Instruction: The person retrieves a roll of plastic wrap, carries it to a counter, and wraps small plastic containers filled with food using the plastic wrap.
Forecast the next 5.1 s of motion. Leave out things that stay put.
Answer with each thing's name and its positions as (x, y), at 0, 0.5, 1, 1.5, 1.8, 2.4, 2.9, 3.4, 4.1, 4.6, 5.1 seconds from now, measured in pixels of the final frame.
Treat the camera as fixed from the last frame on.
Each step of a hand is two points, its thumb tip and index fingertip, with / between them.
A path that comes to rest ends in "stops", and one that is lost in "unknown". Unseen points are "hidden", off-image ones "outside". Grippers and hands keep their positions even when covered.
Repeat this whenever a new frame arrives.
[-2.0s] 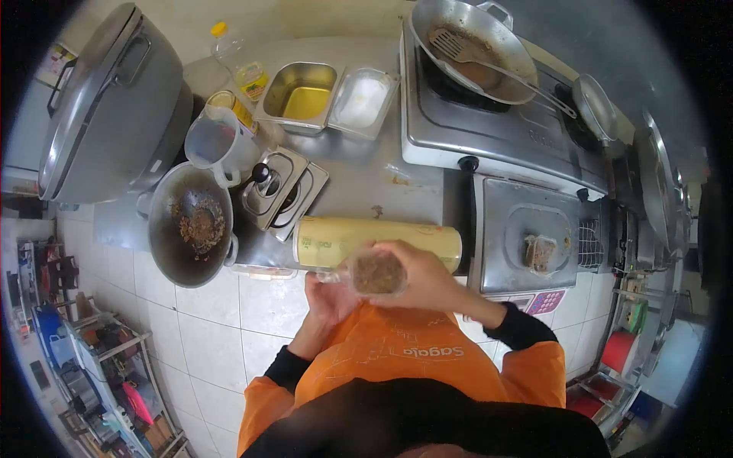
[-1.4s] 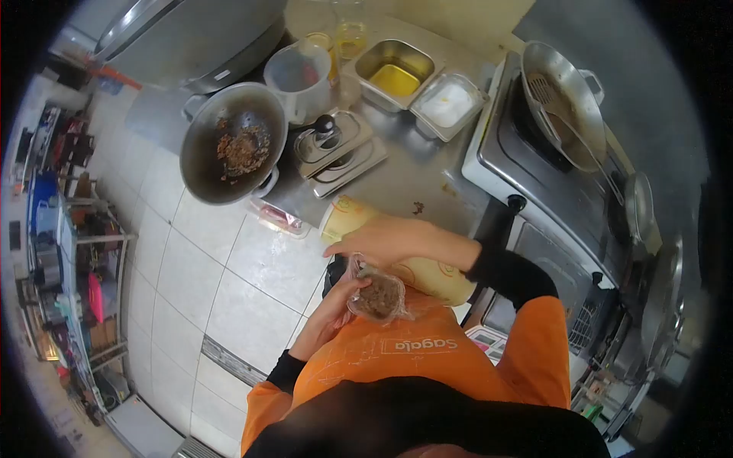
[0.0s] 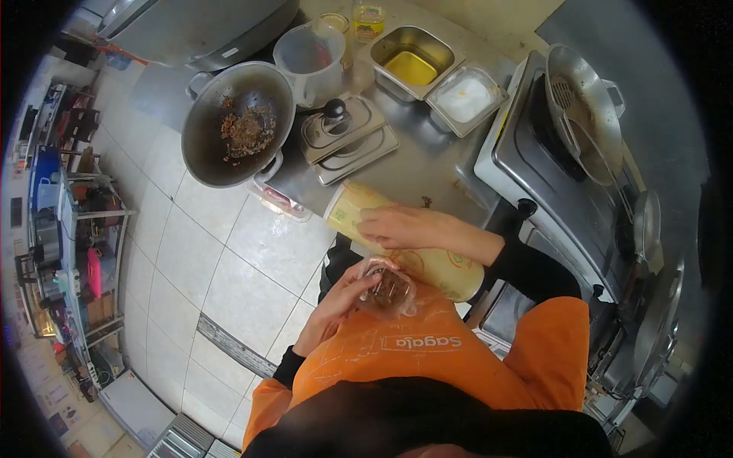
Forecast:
small clear plastic container of food: (387, 289) (383, 289) (383, 291) (385, 289) (387, 292) (384, 289) (385, 288) (376, 289) (375, 277) (361, 271) (366, 249)
left hand: (377, 276)/(388, 265) (372, 272)/(383, 262) (372, 275)/(383, 261) (368, 259)/(383, 264) (375, 261)/(389, 269) (370, 268)/(385, 267) (369, 271)/(380, 267) (352, 271)/(367, 266) (347, 260)/(363, 255) (332, 256)/(352, 248) (332, 221)/(352, 217)
right hand: (379, 239)/(373, 233) (391, 218)/(392, 217) (381, 227)/(382, 223) (362, 242)/(360, 237) (352, 217)/(353, 212) (419, 255)/(418, 251) (428, 264)/(424, 257) (456, 260)/(461, 260) (453, 275)/(448, 279) (482, 252)/(483, 241) (466, 281)/(472, 276)

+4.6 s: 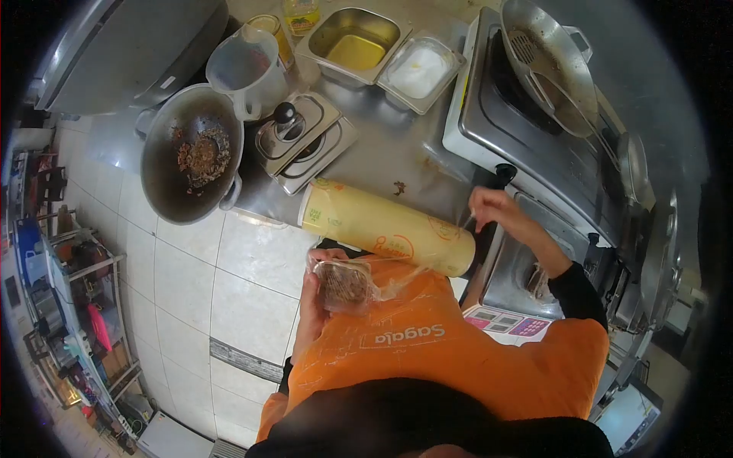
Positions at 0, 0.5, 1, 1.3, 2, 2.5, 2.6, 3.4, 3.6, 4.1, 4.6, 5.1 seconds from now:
yellow roll of plastic wrap: (387, 228) (387, 228) (387, 228) (387, 228) (387, 228) (387, 228) (387, 228) (395, 222) (395, 222) (398, 227) (403, 236) (396, 226)
small clear plastic container of food: (344, 284) (337, 262) (363, 242) (385, 227) (397, 225) (404, 227) (404, 230) (399, 158) (391, 168) (398, 171) stops
left hand: (310, 275)/(331, 260) (299, 243)/(321, 231) (333, 221)/(362, 197) (375, 197)/(394, 181) (396, 175)/(416, 196) (388, 167)/(416, 195) (380, 166)/(414, 188) (338, 203)/(337, 201) (344, 196)/(342, 197) (357, 196)/(348, 195) (357, 184)/(347, 190) (342, 174)/(342, 175)
right hand: (467, 233)/(466, 221) (455, 266)/(460, 260) (446, 280)/(449, 275) (454, 297)/(459, 284) (453, 284)/(456, 266) (422, 215)/(423, 201) (418, 212)/(414, 203) (406, 134)/(400, 154) (393, 147)/(397, 159) (363, 172)/(361, 166) (370, 184)/(368, 185) (376, 159)/(380, 165)

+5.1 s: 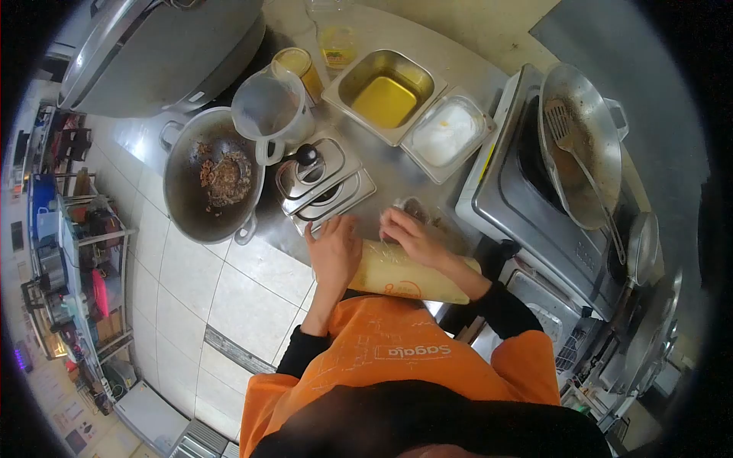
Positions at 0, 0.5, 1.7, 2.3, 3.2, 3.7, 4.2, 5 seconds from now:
yellow roll of plastic wrap: (399, 273) (393, 281) (387, 286) (397, 294) (397, 295) (397, 289) (393, 287) (392, 284)
left hand: (352, 233)/(351, 234) (372, 265)/(366, 254) (427, 297)/(424, 281) (432, 300)/(433, 294) (439, 297)/(433, 289) (445, 279)/(443, 275) (448, 280)/(441, 275) (438, 261)/(434, 260)
right hand: (385, 227)/(388, 232) (358, 216)/(362, 216) (436, 284)/(441, 281) (447, 261)/(444, 266) (464, 252)/(460, 254) (452, 272)/(452, 274) (451, 273)/(452, 272) (464, 272)/(457, 273)

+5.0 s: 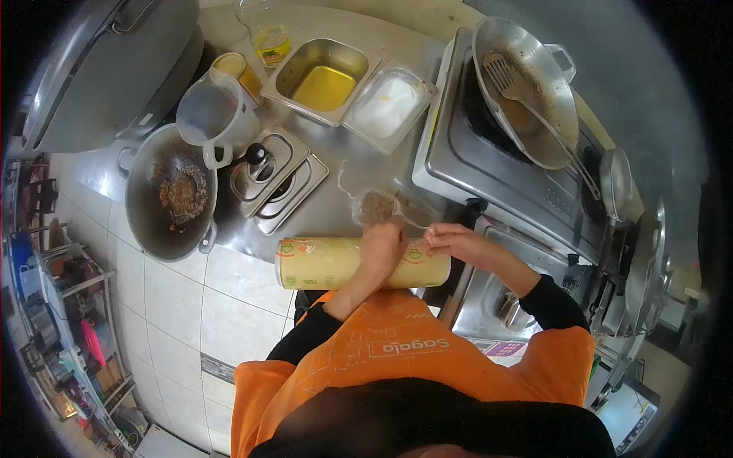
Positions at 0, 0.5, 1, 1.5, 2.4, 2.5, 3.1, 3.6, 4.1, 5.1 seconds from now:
small clear plastic container of food: (377, 208) (377, 208) (377, 208) (377, 208) (410, 197) (418, 205) (436, 263) (445, 313) (486, 379) (225, 439)
small clear plastic container of food: (514, 311) (514, 311) (514, 311) (514, 311) (514, 311) (514, 311) (514, 311) (514, 311) (514, 311) (299, 429)
left hand: (403, 232)/(400, 232) (407, 236)/(404, 233) (405, 264)/(405, 258) (402, 290)/(407, 282) (378, 197)/(376, 199) (382, 206)/(379, 211) (403, 229)/(422, 207) (411, 267)/(442, 251) (461, 371)/(481, 339) (188, 424)/(208, 422)
right hand: (431, 236)/(425, 240) (438, 218)/(436, 221) (418, 210)/(415, 214) (439, 205)/(437, 208) (434, 203)/(434, 198) (448, 204)/(442, 202) (455, 276)/(457, 246) (460, 328)/(467, 292) (492, 381)/(514, 366) (302, 455)/(259, 451)

